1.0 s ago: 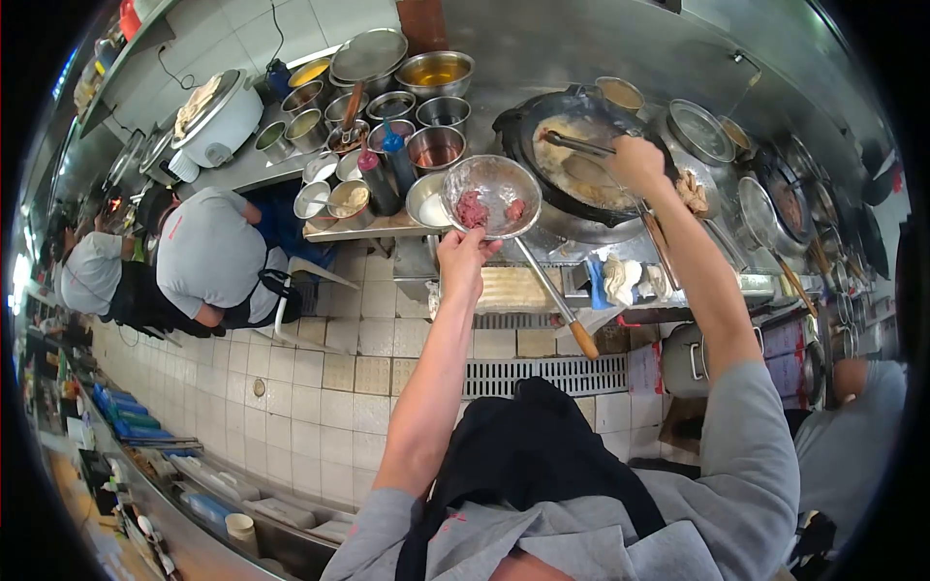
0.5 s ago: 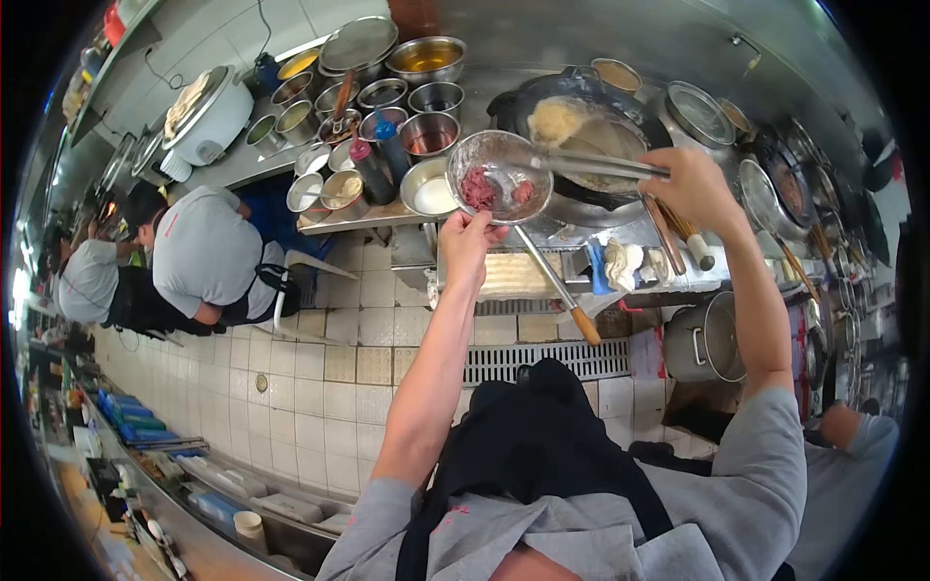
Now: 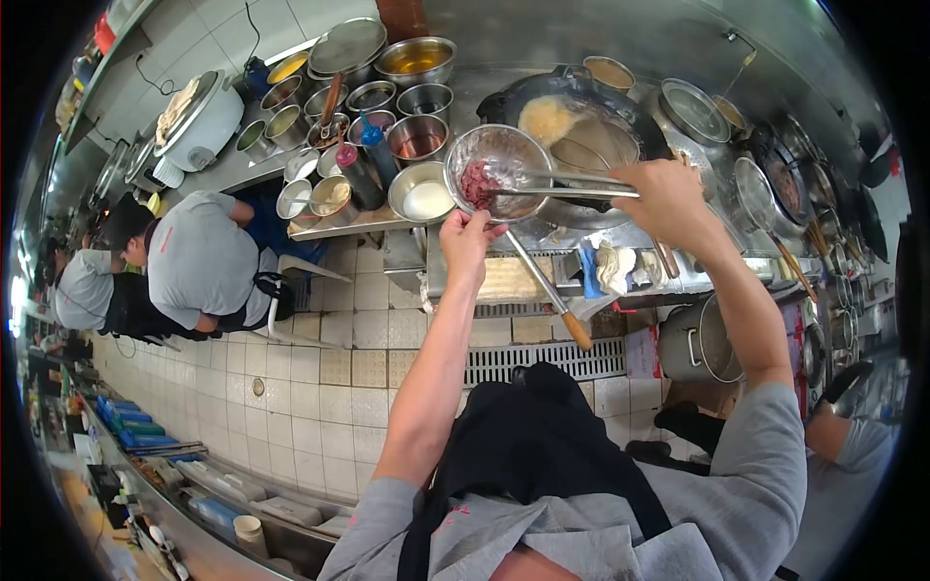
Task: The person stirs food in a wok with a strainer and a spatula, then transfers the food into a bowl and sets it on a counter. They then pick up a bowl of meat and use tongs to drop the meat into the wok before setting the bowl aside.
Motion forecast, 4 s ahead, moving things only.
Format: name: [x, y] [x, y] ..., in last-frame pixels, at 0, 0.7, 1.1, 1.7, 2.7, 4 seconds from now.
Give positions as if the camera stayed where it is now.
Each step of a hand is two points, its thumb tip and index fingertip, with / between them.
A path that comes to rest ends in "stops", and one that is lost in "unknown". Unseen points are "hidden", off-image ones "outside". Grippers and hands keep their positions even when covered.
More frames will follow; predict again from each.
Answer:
shallow steel meat bowl: [498, 173] [487, 165] [494, 182] [504, 179] [504, 171] [539, 151]
metal tongs: [567, 186] [580, 149] [594, 105] [587, 171] [601, 126] [604, 166]
clump of raw red meat: [475, 183] [468, 179] [472, 195] [480, 190] [481, 175] [547, 153]
small piece of raw red meat: [487, 190] [494, 151] [574, 108] hidden hidden hidden
left hand: [484, 210]/[481, 217] [478, 196]/[476, 203] [484, 213]/[484, 215] [494, 214]/[492, 217] [491, 200]/[486, 207] [520, 181]/[517, 186]
right hand: [625, 200]/[620, 177] [639, 164]/[631, 146] [623, 114]/[626, 111] [648, 188]/[644, 165] [648, 148]/[648, 132] [653, 184]/[649, 169]

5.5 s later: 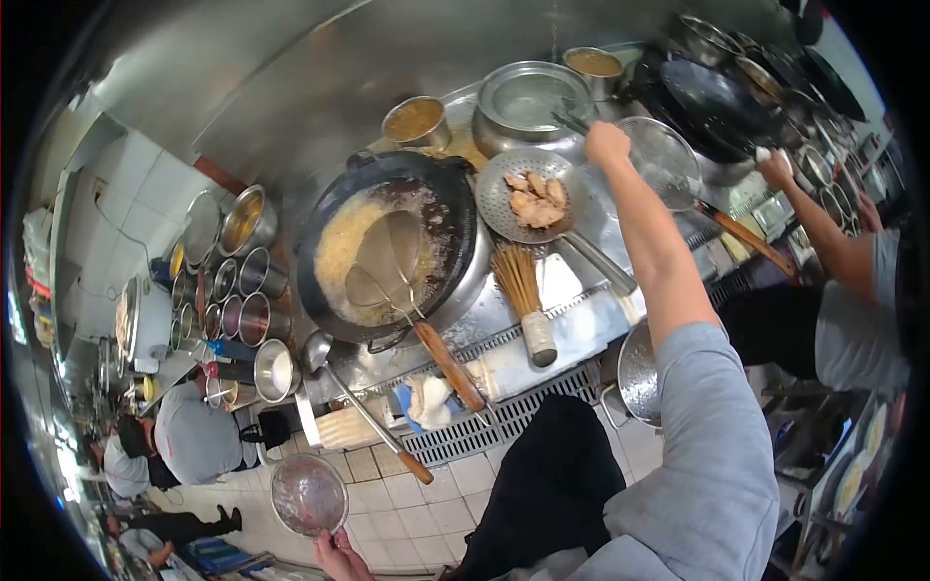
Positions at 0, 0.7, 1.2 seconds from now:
shallow steel meat bowl: [308, 495] [306, 453] [418, 489]
metal tongs: [575, 125] [645, 471] [637, 471]
left hand: [326, 530]/[322, 523] [304, 494]/[307, 491] [393, 517]/[395, 517]
right hand: [596, 138]/[597, 137] [643, 490]/[655, 480] [598, 490]/[621, 471]

